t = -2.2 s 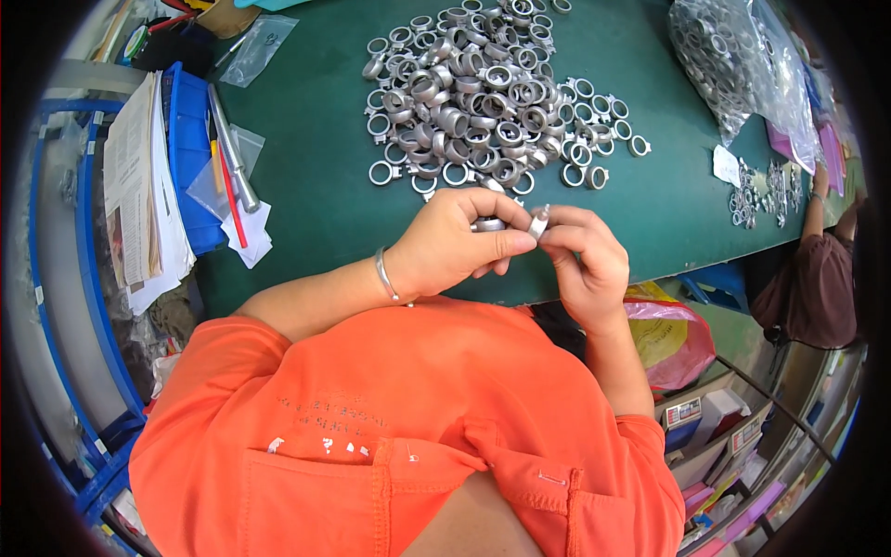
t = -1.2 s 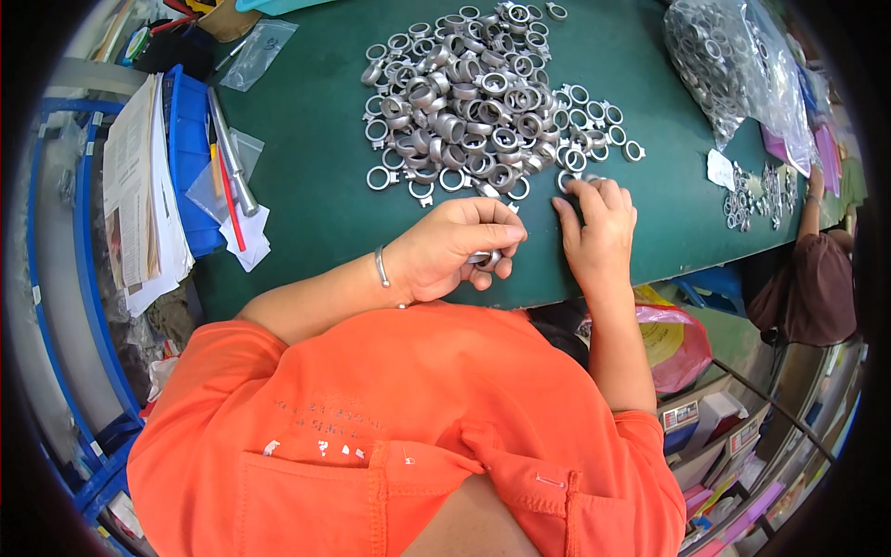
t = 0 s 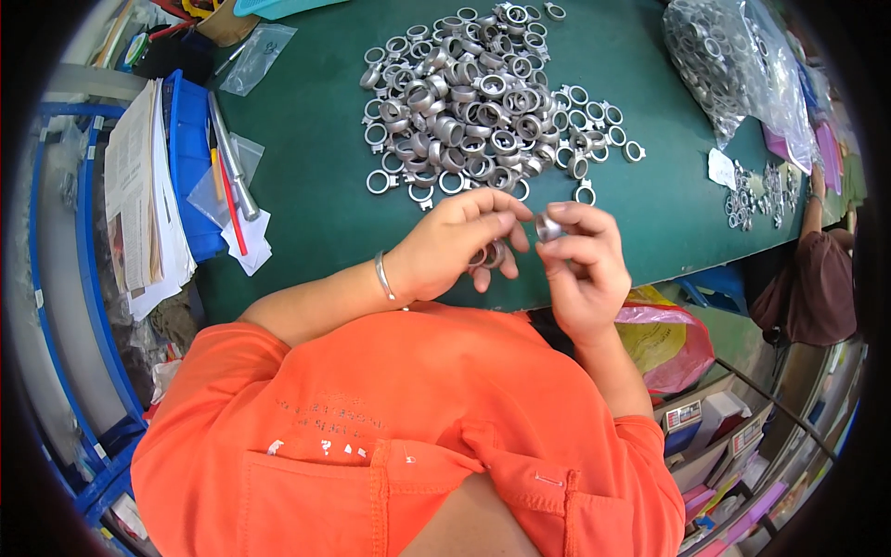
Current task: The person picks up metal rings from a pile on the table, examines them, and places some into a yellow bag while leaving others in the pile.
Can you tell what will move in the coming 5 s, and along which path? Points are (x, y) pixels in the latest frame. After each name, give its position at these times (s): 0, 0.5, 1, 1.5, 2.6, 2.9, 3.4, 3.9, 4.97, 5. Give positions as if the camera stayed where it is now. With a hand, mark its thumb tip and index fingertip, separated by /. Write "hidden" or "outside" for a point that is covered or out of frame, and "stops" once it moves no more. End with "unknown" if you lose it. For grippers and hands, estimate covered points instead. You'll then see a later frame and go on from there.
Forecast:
handful of metal rings: (487, 253) (486, 241) (489, 232) (484, 230) (486, 225) (487, 230) (482, 250) (481, 225) (570, 264) (591, 268)
silver metal ring: (583, 195) (566, 206) (534, 235) (542, 232) hidden hidden hidden hidden hidden hidden
silver metal ring: (578, 167) (578, 167) (578, 167) (578, 167) (534, 218) (534, 228) hidden hidden hidden hidden
silver metal ring: hidden (563, 156) (563, 156) (563, 156) (563, 156) (563, 156) (569, 161) (540, 224) hidden hidden
left hand: (515, 211)/(529, 219) (518, 238)/(512, 241) (526, 246)/(524, 242) (514, 243)/(527, 223) (522, 239)/(521, 227) (514, 237)/(519, 219) (502, 215)/(511, 227) (523, 226)/(525, 226) (563, 282)/(580, 262) (567, 280)/(585, 259)
right hand: (545, 250)/(546, 248) (570, 222)/(574, 217) (534, 251)/(540, 245) (556, 242)/(567, 224) (541, 232)/(545, 227) (543, 228)/(539, 203) (574, 173)/(577, 164) (545, 242)/(551, 237) (619, 232)/(596, 215) (634, 242)/(612, 225)

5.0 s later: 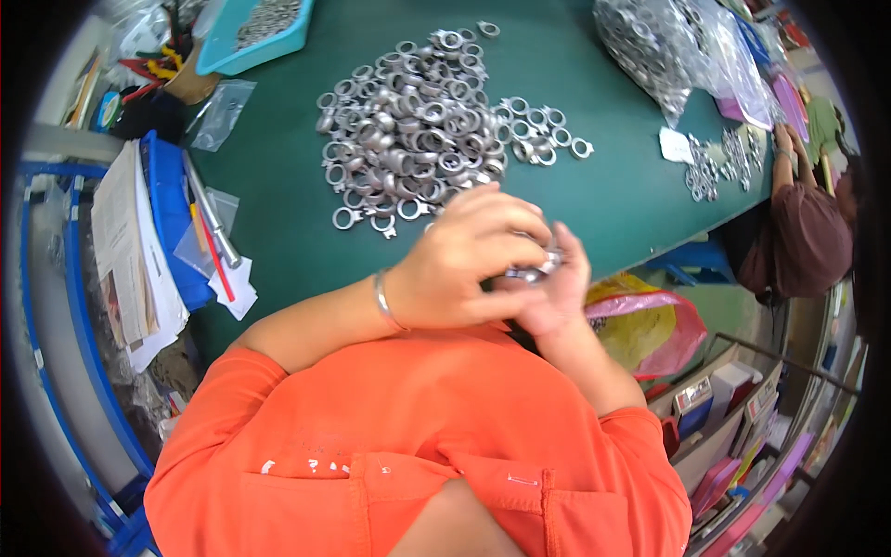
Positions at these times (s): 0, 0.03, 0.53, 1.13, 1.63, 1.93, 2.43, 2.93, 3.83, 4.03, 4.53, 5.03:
handful of metal rings: (535, 267) (558, 268) (615, 342) hidden hidden hidden hidden hidden hidden hidden hidden hidden
silver metal ring: hidden hidden hidden (539, 173) (506, 232) (506, 234) (508, 231) (472, 246) hidden hidden hidden hidden
silver metal ring: hidden hidden hidden hidden (537, 152) (537, 152) (537, 152) (537, 152) (502, 218) (506, 225) (521, 220) hidden
left hand: (523, 284)/(534, 263) (525, 281)/(537, 258) (485, 230)/(488, 219) (464, 241)/(468, 230) (489, 225)/(499, 218) (486, 228)/(495, 217) (494, 248)/(497, 238) (468, 207)/(490, 220) (491, 233)/(494, 226) (496, 239)/(499, 232) (491, 234)/(496, 232) (454, 203)/(467, 214)
right hand: (576, 228)/(549, 216) (593, 235)/(568, 223) (667, 341)/(662, 331) (548, 187)/(548, 175) (505, 251)/(542, 217) (506, 250)/(523, 217) (511, 242)/(520, 225) (501, 260)/(484, 258) (514, 228)/(509, 230) (526, 220)/(511, 230) (534, 237)/(545, 197) (524, 168)/(528, 161)

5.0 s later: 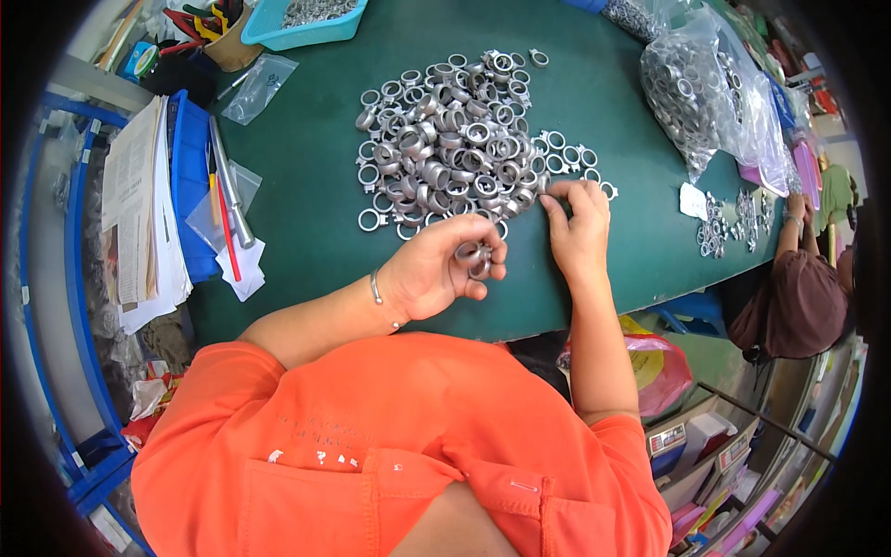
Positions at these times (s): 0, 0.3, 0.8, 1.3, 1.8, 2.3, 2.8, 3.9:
silver metal ring: hidden (554, 189) (521, 237) (526, 251) hidden hidden hidden hidden
silver metal ring: hidden hidden hidden hidden hidden (525, 210) (527, 248) (485, 258)
left hand: (484, 223)/(496, 237) (504, 237)/(503, 242) (512, 246)/(514, 241) (512, 265)/(512, 254) (500, 228)/(509, 256) (494, 238)/(496, 246) (512, 262)/(514, 260) (481, 214)/(504, 242)
right hand: (552, 199)/(556, 194) (546, 194)/(558, 193) (514, 259)/(541, 247) (540, 243)/(528, 227) (522, 273)/(527, 264) (529, 224)/(536, 218) (544, 250)/(545, 228) (503, 271)/(509, 257)

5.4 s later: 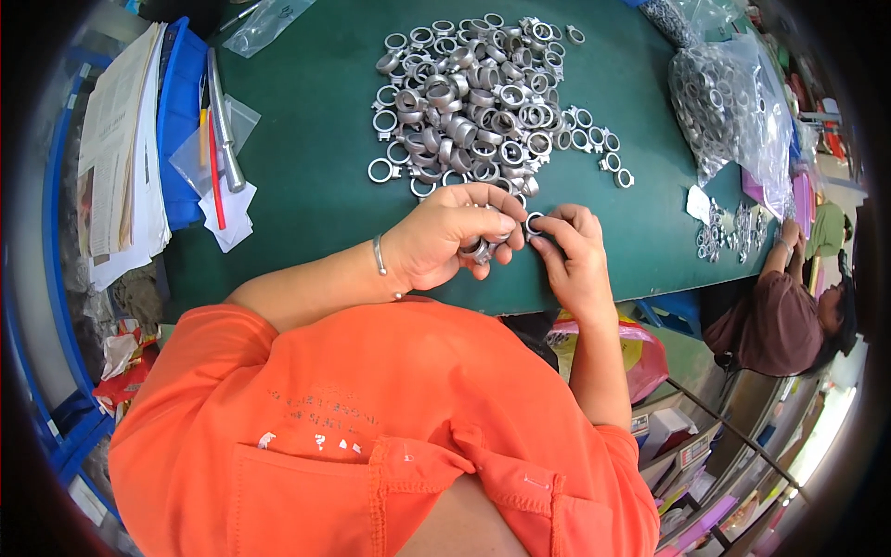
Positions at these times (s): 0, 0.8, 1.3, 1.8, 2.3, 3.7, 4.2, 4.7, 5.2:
handful of metal rings: (480, 245) (486, 222) (487, 232) (485, 236) (472, 215) (480, 226) (479, 223) (479, 242) (485, 232)
silver metal ring: (535, 224) (546, 241) (538, 239) (536, 240) (555, 226) hidden hidden hidden hidden
silver metal ring: (624, 178) (624, 178) (624, 178) (624, 178) (624, 178) (530, 222) (532, 230) hidden hidden
silver metal ring: (611, 162) (611, 162) (611, 162) (611, 162) (611, 162) (611, 162) (611, 162) (614, 164) (544, 225)
left hand: (508, 221)/(519, 219) (531, 243)/(524, 234) (520, 251)/(524, 244) (517, 255)/(523, 243) (504, 231)/(502, 226) (514, 236)/(517, 230) (519, 238)/(518, 223) (506, 200)/(516, 218) (520, 221)/(523, 225)
right hand: (541, 241)/(542, 224) (544, 254)/(559, 239) (558, 236)/(537, 218) (549, 244)/(535, 219) (563, 222)/(559, 207) (536, 240)/(549, 213) (525, 244)/(549, 229) (619, 184)/(621, 176) (526, 245)/(572, 229)

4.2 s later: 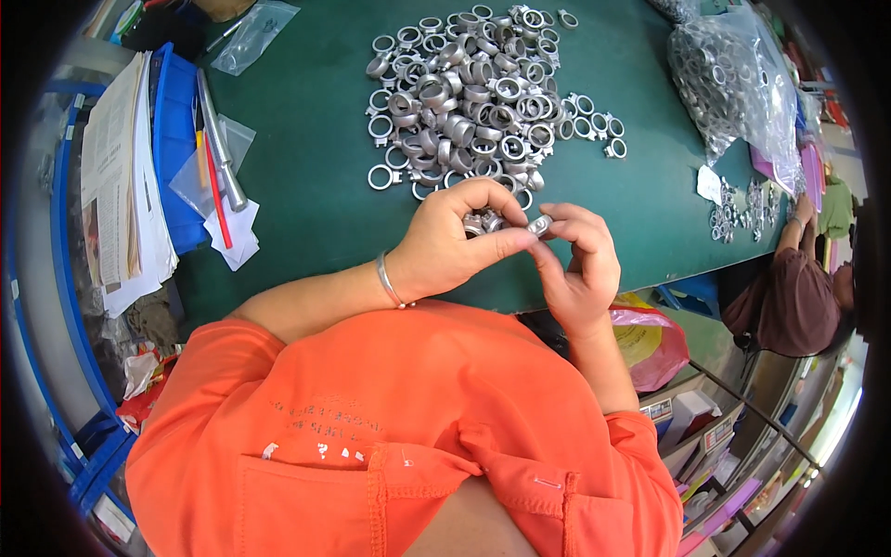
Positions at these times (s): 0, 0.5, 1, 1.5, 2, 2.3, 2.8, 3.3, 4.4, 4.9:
pile of metal rings: (465, 102) (465, 102) (465, 102) (465, 102) (465, 102) (465, 102) (465, 102) (489, 111) (469, 177) (468, 177)
handful of metal rings: (483, 223) (485, 243) (491, 232) (488, 231) (483, 222) (480, 202) (630, 331) hidden hidden hidden
silver metal ring: (615, 148) (620, 149) (550, 220) (543, 227) (544, 218) hidden hidden hidden hidden hidden
left hand: (525, 235)/(524, 219) (509, 198)/(521, 215) (525, 218)/(529, 221) (524, 221)/(528, 223) (515, 231)/(516, 225) (513, 212)/(513, 201) (576, 228)/(587, 226) (503, 58)/(507, 44) (481, 86)/(483, 100) (433, 22)/(429, 1)
right hand: (533, 240)/(556, 224) (626, 169)/(627, 160) (534, 242)/(580, 222) (522, 247)/(582, 233) (531, 231)/(553, 208) (555, 202)/(544, 188) (655, 322)/(652, 313) (674, 318)/(681, 313) (554, 129)/(552, 104) (463, 47)/(456, 29)

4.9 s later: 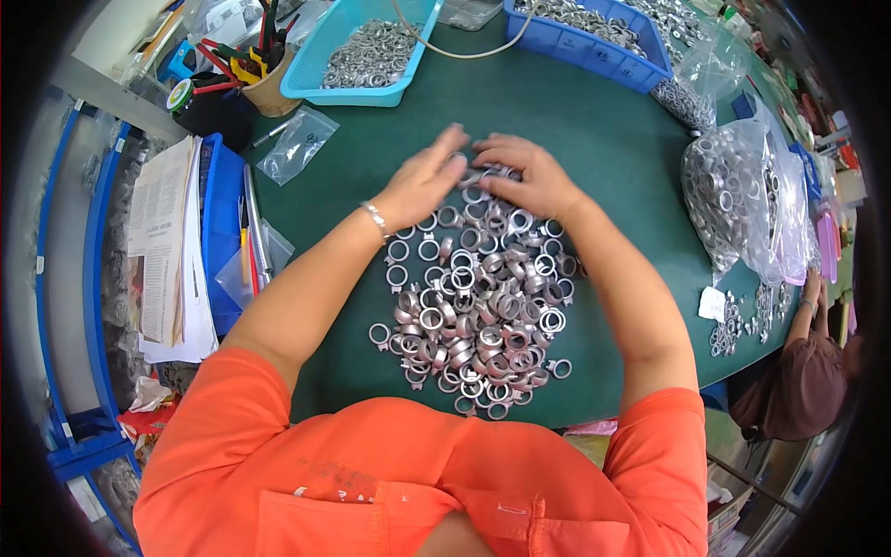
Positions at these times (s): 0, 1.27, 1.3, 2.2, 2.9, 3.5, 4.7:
pile of metal rings: (480, 306) (473, 328) stops
silver metal ring: hidden (473, 261) (472, 260) (793, 206) hidden hidden hidden
left hand: (459, 160)/(459, 131) (417, 373)/(426, 335) (417, 377)/(427, 334) (420, 378)/(425, 329) (454, 373)/(455, 323) (487, 421)/(487, 413) (471, 429)/(486, 432)
right hand: (486, 184)/(482, 163) (472, 260)/(475, 246) (474, 260)/(479, 245) (787, 202)/(790, 188) (557, 349)/(562, 342) (520, 410)/(518, 400) (510, 413)/(513, 406)

